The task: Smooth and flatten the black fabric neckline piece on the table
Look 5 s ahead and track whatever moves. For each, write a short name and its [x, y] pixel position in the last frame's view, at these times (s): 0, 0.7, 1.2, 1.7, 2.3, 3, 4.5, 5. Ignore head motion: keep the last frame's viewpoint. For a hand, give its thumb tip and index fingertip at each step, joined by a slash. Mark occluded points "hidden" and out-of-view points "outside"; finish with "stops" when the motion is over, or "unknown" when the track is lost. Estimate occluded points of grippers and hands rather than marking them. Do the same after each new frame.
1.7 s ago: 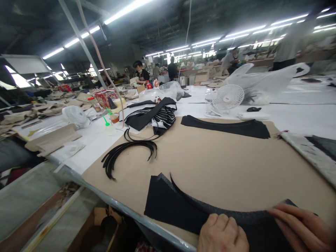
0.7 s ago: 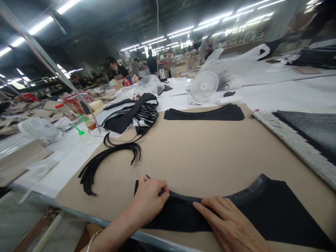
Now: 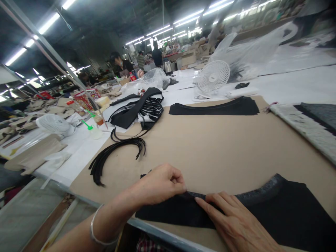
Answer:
black fabric neckline piece: [215, 213] [215, 214] [215, 213] [214, 213] [211, 215] [210, 213] [173, 206] [164, 205]
thin curved black strip: [190, 197] [190, 199] [190, 198] [189, 199] [172, 191] [168, 192] stops
left hand: [185, 190]/[183, 195] [170, 191]/[169, 194] [169, 190]/[169, 193] [169, 190]/[170, 193] [165, 189]/[163, 179] [152, 179]/[153, 179] [144, 176]/[149, 175] [143, 189]/[156, 183]
right hand: [220, 214]/[197, 203] [216, 215]/[200, 204] [218, 215]/[198, 202] [225, 218]/[200, 205] [189, 211]/[174, 196] [189, 208]/[174, 196] unknown

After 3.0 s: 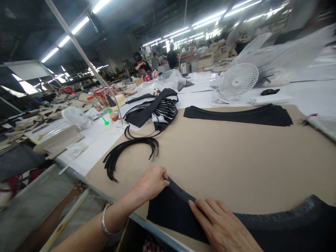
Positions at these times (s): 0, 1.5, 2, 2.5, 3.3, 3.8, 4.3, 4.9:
black fabric neckline piece: [234, 232] [188, 216] [178, 213] [177, 211] [206, 219] [203, 219] [202, 220] [162, 205]
left hand: [166, 183]/[167, 182] [158, 178]/[162, 178] [157, 192]/[170, 187] [167, 188]/[174, 176] [163, 179]/[167, 181] [162, 178]/[166, 181] [159, 183]/[166, 182] [150, 183]/[159, 181]

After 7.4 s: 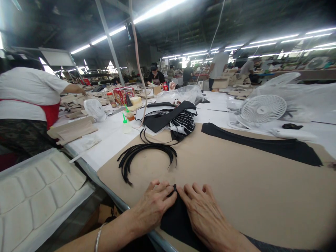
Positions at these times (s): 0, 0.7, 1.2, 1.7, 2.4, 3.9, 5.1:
black fabric neckline piece: [180, 224] [177, 222] outside outside outside outside outside
left hand: [170, 204]/[179, 194] [168, 201]/[179, 193] [176, 194]/[189, 196] [175, 196]/[185, 198] [186, 203]/[190, 198] [185, 231]/[205, 221] [174, 204]/[188, 198]
right hand: [193, 205]/[177, 190] [193, 212]/[176, 184] [197, 213]/[190, 194] [199, 214]/[196, 210] [207, 223]/[205, 217] [219, 238]/[206, 229] [219, 238]/[208, 233]

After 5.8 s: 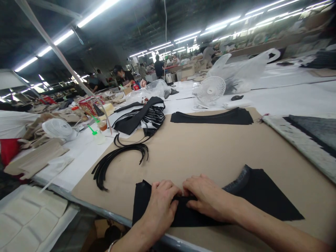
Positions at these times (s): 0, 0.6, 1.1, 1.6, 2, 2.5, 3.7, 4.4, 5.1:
black fabric neckline piece: [193, 211] [194, 214] [194, 215] [199, 216] [203, 219] [206, 220] [213, 225] [218, 226] [219, 228]
left hand: [173, 202]/[183, 199] [177, 211]/[187, 199] [174, 214]/[188, 197] [175, 212]/[192, 202] [178, 212]/[195, 202] [184, 215]/[202, 208] [209, 222]/[225, 213] [215, 224]/[232, 215] [231, 218]/[247, 213]
right hand: [191, 204]/[190, 201] [195, 201]/[192, 207] [201, 206]/[195, 209] [213, 206]/[214, 210] [221, 208]/[219, 213] [222, 211]/[221, 217] [244, 213]/[238, 218] [256, 213]/[255, 222] [258, 217]/[252, 216]

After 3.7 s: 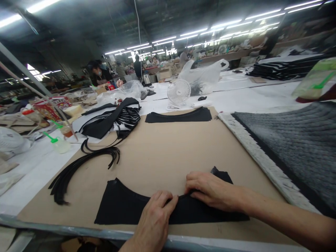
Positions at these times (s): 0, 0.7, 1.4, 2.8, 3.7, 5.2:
black fabric neckline piece: [171, 210] [174, 210] [175, 211] [173, 212] [179, 210] [184, 207]
left hand: [168, 209]/[182, 197] [172, 209]/[186, 198] [185, 200]/[197, 193] [189, 206]/[204, 189] [202, 199]/[212, 189] [205, 198]/[216, 183]
right hand: [195, 194]/[189, 199] [202, 192]/[201, 199] [205, 195]/[200, 195] [216, 190]/[215, 190] [221, 183]/[217, 186] [229, 182]/[222, 185]

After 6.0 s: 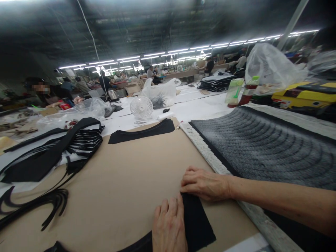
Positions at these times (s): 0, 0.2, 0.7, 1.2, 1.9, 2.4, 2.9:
black fabric neckline piece: [148, 244] [149, 243] [149, 246] outside outside outside outside
left hand: [174, 218]/[179, 194] [175, 215]/[180, 195] [178, 215]/[184, 195] [160, 225]/[170, 212] [167, 248]/[169, 220] outside/[128, 243] outside/[121, 251]
right hand: [190, 192]/[182, 195] [194, 192]/[181, 195] [198, 192]/[181, 191] [189, 203]/[175, 204] [185, 219]/[170, 211] [169, 237]/[149, 227] outside/[134, 244]

